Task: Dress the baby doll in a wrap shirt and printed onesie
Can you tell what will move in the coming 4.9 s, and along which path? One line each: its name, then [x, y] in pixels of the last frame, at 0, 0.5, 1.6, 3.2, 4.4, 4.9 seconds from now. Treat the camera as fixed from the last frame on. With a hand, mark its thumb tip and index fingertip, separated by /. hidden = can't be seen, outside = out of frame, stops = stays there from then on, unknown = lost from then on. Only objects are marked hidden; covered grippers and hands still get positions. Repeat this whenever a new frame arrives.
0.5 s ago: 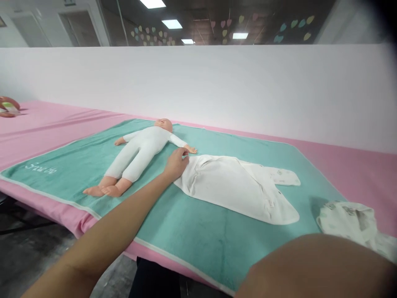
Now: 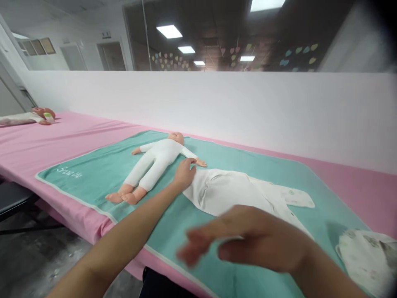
baby doll with white cloth body: [159, 155] [159, 155] [255, 205] hidden [238, 199] [236, 194]
white printed wrap shirt: [239, 192] [239, 192] [239, 192] [222, 191] [250, 196] [238, 193]

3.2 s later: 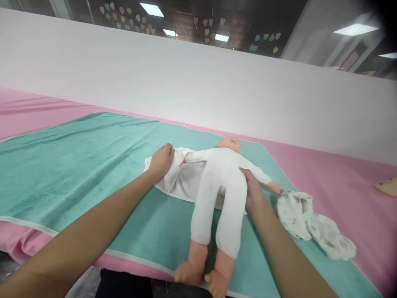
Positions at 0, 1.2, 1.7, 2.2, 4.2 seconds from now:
baby doll with white cloth body: hidden [201, 182] [198, 177] [198, 178] [212, 185]
white printed wrap shirt: [186, 176] [199, 179] [194, 177] [200, 161] [229, 180]
left hand: [173, 150]/[174, 152] [201, 167]/[207, 162] [198, 161]/[201, 154] [239, 175]/[245, 166] unknown

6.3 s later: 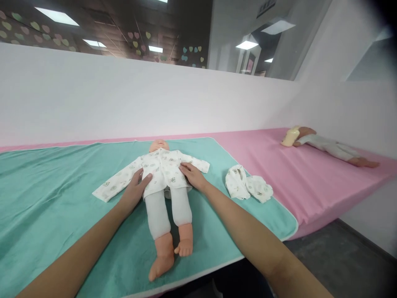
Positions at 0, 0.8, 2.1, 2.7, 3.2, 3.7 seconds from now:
white printed baby pants: [247, 184] [242, 185] outside outside outside outside
left hand: [151, 174]/[145, 168] [139, 179]/[139, 189] outside outside outside outside
right hand: [180, 168]/[178, 165] [262, 195]/[261, 196] outside outside outside outside

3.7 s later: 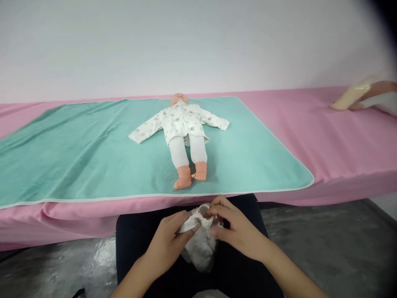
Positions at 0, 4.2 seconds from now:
white printed baby pants: [200, 238] [203, 215]
left hand: [198, 227]/[198, 229] [196, 218]/[197, 196]
right hand: [209, 232]/[205, 225] [194, 220]/[197, 206]

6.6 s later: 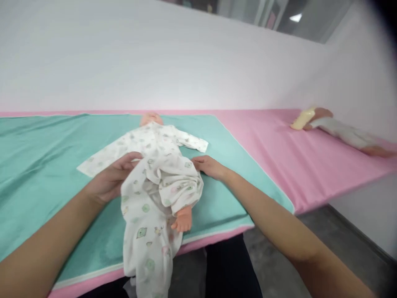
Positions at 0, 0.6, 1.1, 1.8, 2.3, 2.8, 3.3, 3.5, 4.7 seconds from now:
white printed baby pants: [158, 207] [159, 203] [165, 179] [159, 213] [152, 211] [155, 208] [149, 213] [155, 208] [151, 197]
left hand: [138, 175]/[145, 160] [136, 191]/[145, 174] [149, 204]/[153, 190] [155, 178]/[152, 178] [141, 175]/[147, 169] [155, 180]/[162, 167] [146, 167]/[146, 168] [154, 194]/[160, 175] [149, 171]/[152, 172]
right hand: [190, 164]/[192, 171] [143, 188]/[153, 189] [168, 163]/[162, 157] [157, 179]/[152, 171] [156, 176]/[156, 165] [158, 166]/[160, 161] [151, 184]/[150, 183] [162, 162]/[156, 165] [153, 171]/[149, 167]

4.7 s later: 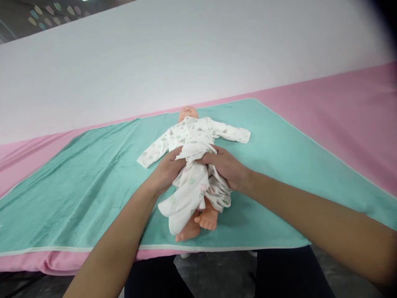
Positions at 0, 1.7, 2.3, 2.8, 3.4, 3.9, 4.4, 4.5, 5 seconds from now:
white printed baby pants: [196, 184] [201, 180] [192, 187] [198, 182] [197, 192] [213, 195] [200, 227] [196, 233] [197, 229]
left hand: [192, 158]/[194, 159] [193, 192]/[199, 171] [179, 177]/[186, 161] [187, 179]/[195, 163] [183, 178]/[192, 167] [190, 181]/[195, 145] [188, 231]/[185, 215] [181, 249]/[178, 232] [186, 249]/[185, 227]
right hand: [196, 158]/[192, 154] [201, 169]/[195, 159] unknown

